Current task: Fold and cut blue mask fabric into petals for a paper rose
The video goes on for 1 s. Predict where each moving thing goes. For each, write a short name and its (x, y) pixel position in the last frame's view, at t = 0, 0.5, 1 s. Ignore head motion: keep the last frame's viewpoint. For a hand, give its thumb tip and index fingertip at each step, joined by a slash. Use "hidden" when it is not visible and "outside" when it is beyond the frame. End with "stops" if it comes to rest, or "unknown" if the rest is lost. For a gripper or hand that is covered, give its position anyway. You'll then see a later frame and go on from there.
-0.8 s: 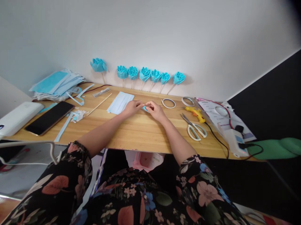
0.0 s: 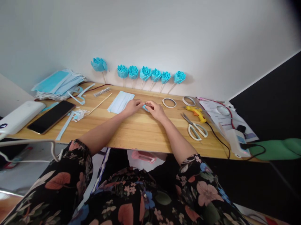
small folded blue mask fabric piece: (145, 108) (146, 109) (150, 104)
left hand: (144, 103)/(140, 108) (144, 104)/(141, 107) (168, 154)/(170, 155)
right hand: (145, 107)/(144, 105) (144, 107)/(146, 110) (150, 102)/(150, 106)

